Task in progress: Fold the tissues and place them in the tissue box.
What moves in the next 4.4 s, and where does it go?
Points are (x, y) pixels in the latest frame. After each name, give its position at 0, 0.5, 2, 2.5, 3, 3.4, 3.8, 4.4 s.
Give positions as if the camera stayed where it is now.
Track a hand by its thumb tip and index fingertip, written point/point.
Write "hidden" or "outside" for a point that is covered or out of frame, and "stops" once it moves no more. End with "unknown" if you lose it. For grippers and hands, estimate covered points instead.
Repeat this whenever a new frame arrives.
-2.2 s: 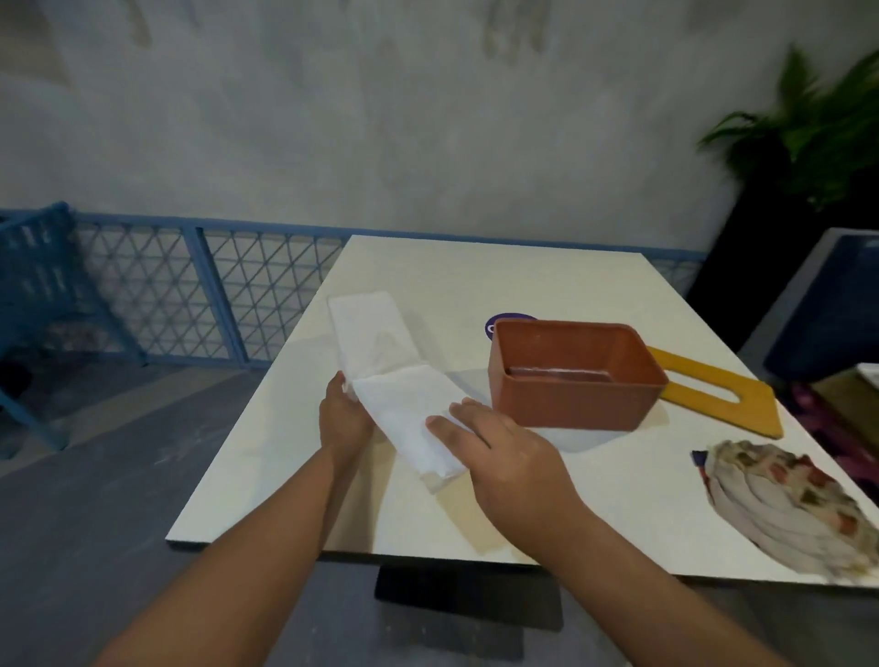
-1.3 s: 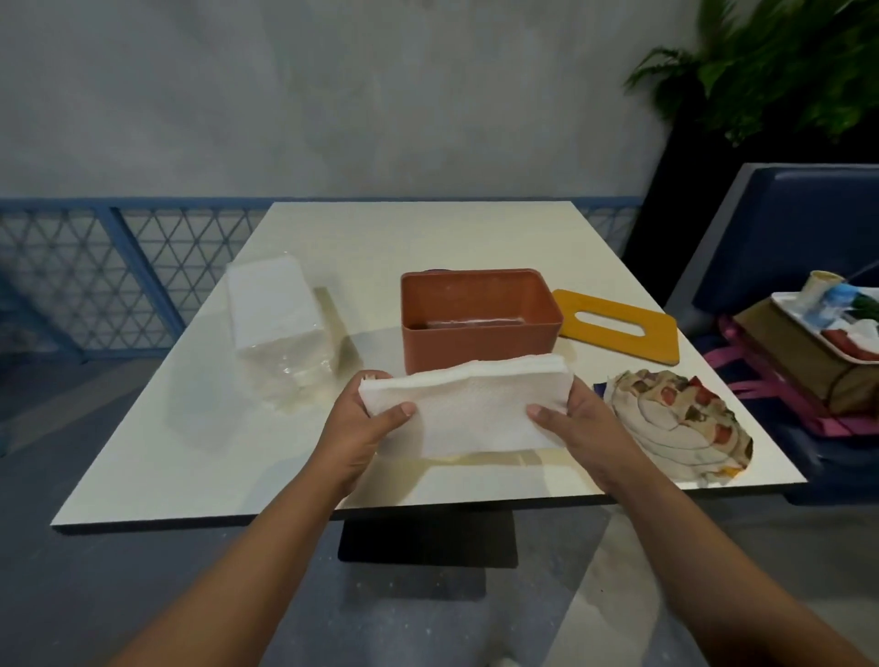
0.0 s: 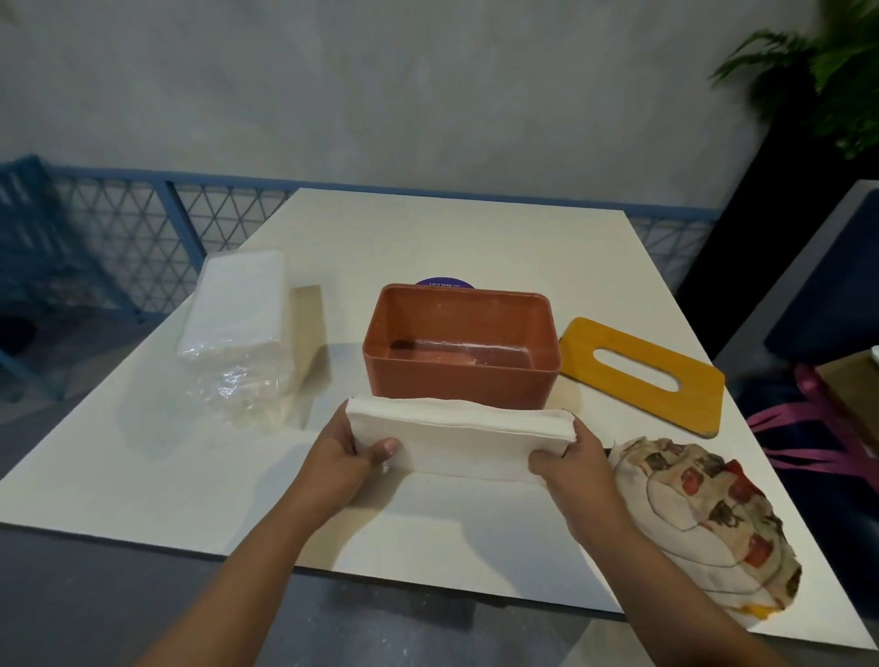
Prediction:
white tissue stack: (460, 436) (462, 395) (466, 360) (456, 356) (468, 349) stops
clear plastic tissue pack: (240, 330) (240, 330) (240, 330) (240, 330) (240, 330) (229, 316) (231, 317) (224, 313)
left hand: (399, 434)/(386, 404) (378, 385)/(369, 363) (419, 354)/(424, 329) (428, 317)/(426, 313) (171, 359)/(191, 331) (234, 410)/(210, 339) (208, 339)/(213, 337) (199, 318)/(208, 340)
right hand: (523, 455)/(525, 415) (530, 422)/(544, 386) unknown

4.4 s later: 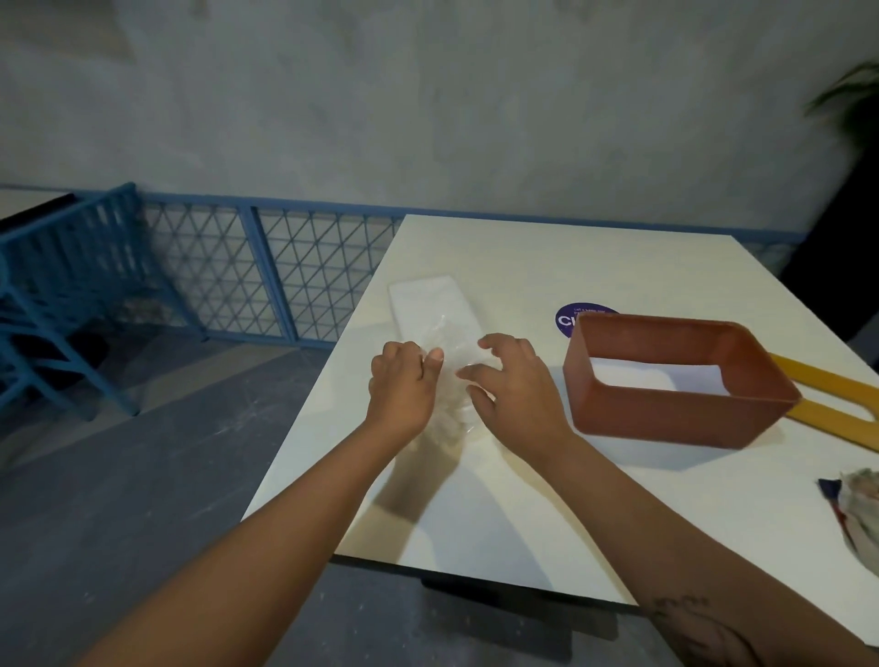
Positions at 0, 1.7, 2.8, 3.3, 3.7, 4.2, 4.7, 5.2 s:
white tissue stack: hidden (436, 368) (486, 406) (582, 431) (695, 484) (726, 505) (737, 504) (718, 494)
left hand: (432, 346)/(425, 366) (434, 387)/(426, 348) (463, 375)/(435, 361) (517, 430)/(445, 381) (591, 473)/(551, 416) (653, 498)/(632, 448) (722, 528)/(648, 462) (708, 505)/(610, 440)
right hand: (480, 390)/(462, 376) (465, 383)/(458, 386) (514, 438)/(500, 425) (705, 463)/(675, 434) (812, 498)/(819, 460) (790, 523)/(794, 462) (789, 509)/(808, 459) (772, 506)/(784, 448)

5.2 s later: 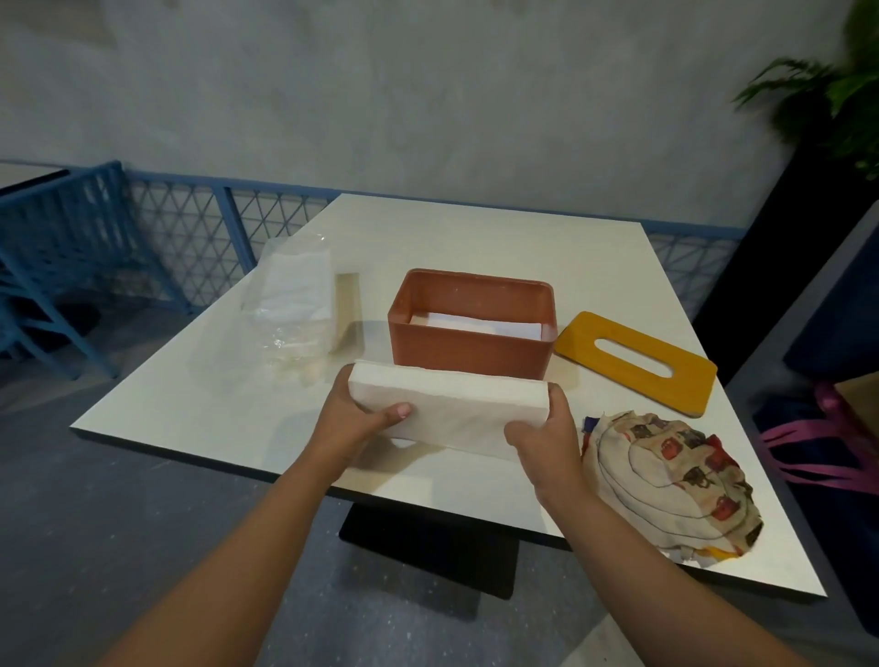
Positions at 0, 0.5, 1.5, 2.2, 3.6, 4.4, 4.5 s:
white tissue stack: (450, 408) (450, 404) (458, 396) (482, 290) (477, 332) (475, 342) (475, 342)
left hand: (418, 408)/(379, 363) (423, 399)/(386, 362) (422, 397)/(392, 361) (425, 279)/(394, 235) (440, 323)/(463, 299) (423, 343)/(457, 312) (432, 340)/(462, 309)
right hand: (501, 423)/(518, 375) (498, 422)/(518, 374) (498, 418)/(518, 370) (534, 288)/(569, 271) (497, 326)/(477, 298) (498, 347)/(478, 321) (481, 337)/(473, 316)

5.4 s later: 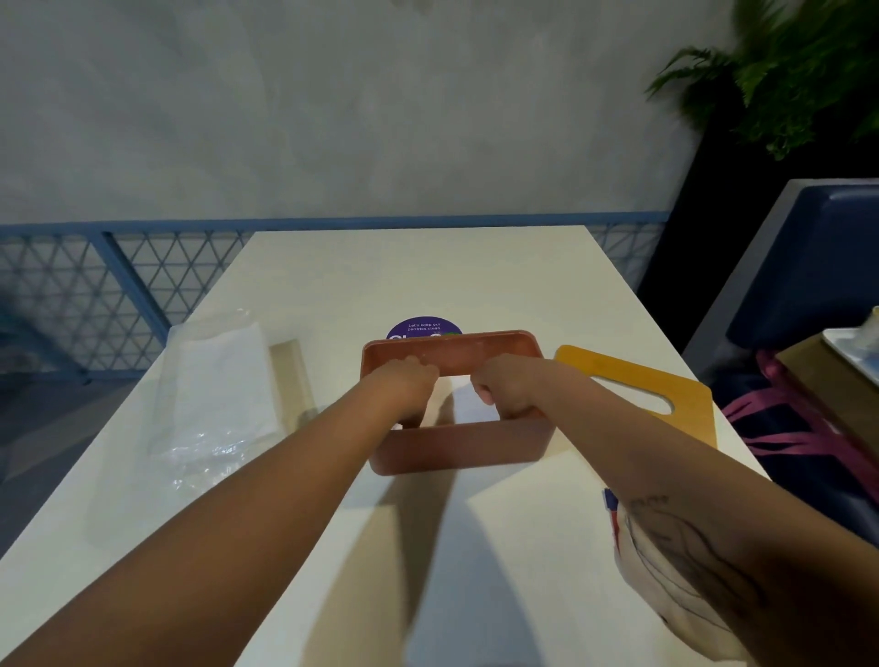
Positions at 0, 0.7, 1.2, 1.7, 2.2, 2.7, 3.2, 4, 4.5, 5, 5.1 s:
white tissue stack: hidden hidden hidden hidden hidden hidden hidden (199, 434) (186, 449) (162, 486) (188, 488)
clear plastic tissue pack: (220, 395) (220, 395) (220, 395) (220, 395) (225, 395) (222, 391) (218, 396) (213, 378) (214, 376) (226, 393) (226, 393)
left hand: (407, 413)/(424, 380) (344, 463)/(346, 449) (181, 552)/(188, 526) (204, 491)/(186, 437) (189, 468)/(188, 424) (179, 461)/(166, 401) (165, 471)/(164, 406) (214, 483)/(189, 420) (188, 453)/(175, 408) (225, 452)/(149, 389) (248, 474)/(197, 410)
right hand: (506, 408)/(492, 403) (396, 450)/(388, 450) (283, 499)/(263, 486) (264, 472)/(240, 452) (274, 442)/(243, 419) (252, 460)/(235, 456) (266, 454)/(244, 458) (213, 481)/(231, 453) (203, 482)/(217, 469) (198, 492)/(203, 469) (217, 492)/(226, 464)

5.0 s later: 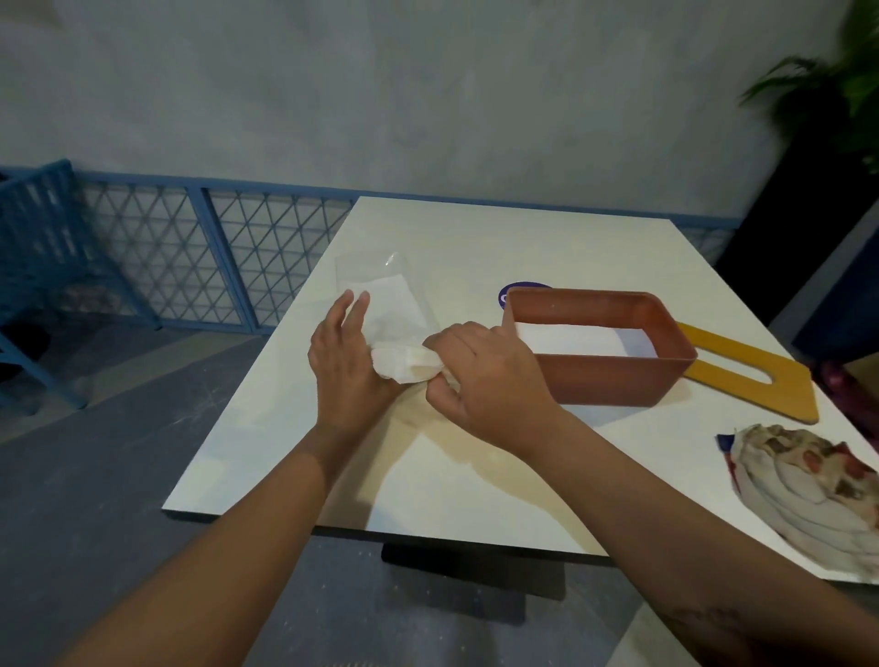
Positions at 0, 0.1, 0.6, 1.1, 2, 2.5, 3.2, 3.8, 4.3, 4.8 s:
white tissue stack: (409, 358) (441, 355) (582, 371) (614, 419) (619, 425) (607, 423) (607, 413) (600, 296) (589, 333) (585, 340)
left hand: (420, 353)/(365, 294) (455, 366)/(409, 313) (554, 394)/(524, 362) (592, 399)/(560, 354) (638, 419)/(569, 387) (599, 436)/(555, 391) (591, 420)/(547, 381) (561, 297)/(536, 282) (542, 320)/(542, 259) (534, 317)/(535, 281)
right hand: (442, 363)/(436, 351) (475, 358)/(467, 344) (681, 356)/(666, 345) (691, 424)/(705, 397) (684, 430)/(692, 385) (678, 430)/(693, 387) (688, 429)/(691, 389) (681, 297)/(691, 272) (656, 316)/(665, 292) (660, 310)/(646, 301)

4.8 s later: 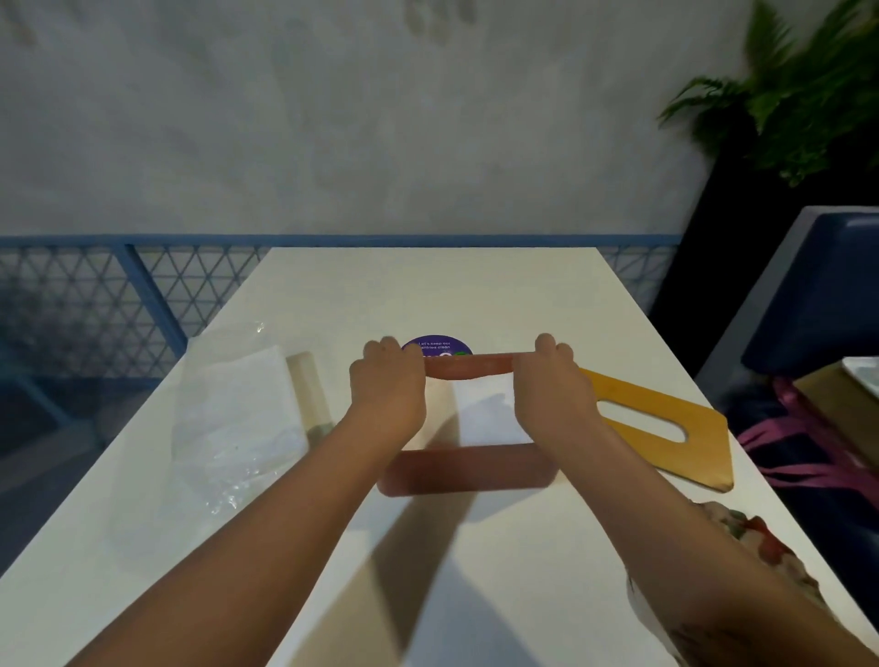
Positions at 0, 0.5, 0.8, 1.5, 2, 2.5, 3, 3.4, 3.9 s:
clear plastic tissue pack: (236, 413) (236, 413) (236, 413) (236, 413) (236, 413) (236, 413) (230, 402) (223, 398) (220, 392)
left hand: (400, 396)/(403, 352) (421, 412)/(429, 394) (415, 434)/(420, 416) (347, 478)/(357, 453) (227, 557)/(215, 507) (221, 495)/(201, 434) (218, 490)/(200, 437) (226, 493)/(207, 439) (227, 478)/(196, 420)
right hand: (533, 381)/(522, 368) (512, 418)/(495, 395) (506, 416)/(495, 402) (426, 443)/(411, 431) (303, 502)/(288, 494) (279, 477)/(243, 440) (263, 473)/(255, 467) (300, 487)/(266, 481) (298, 472)/(266, 461)

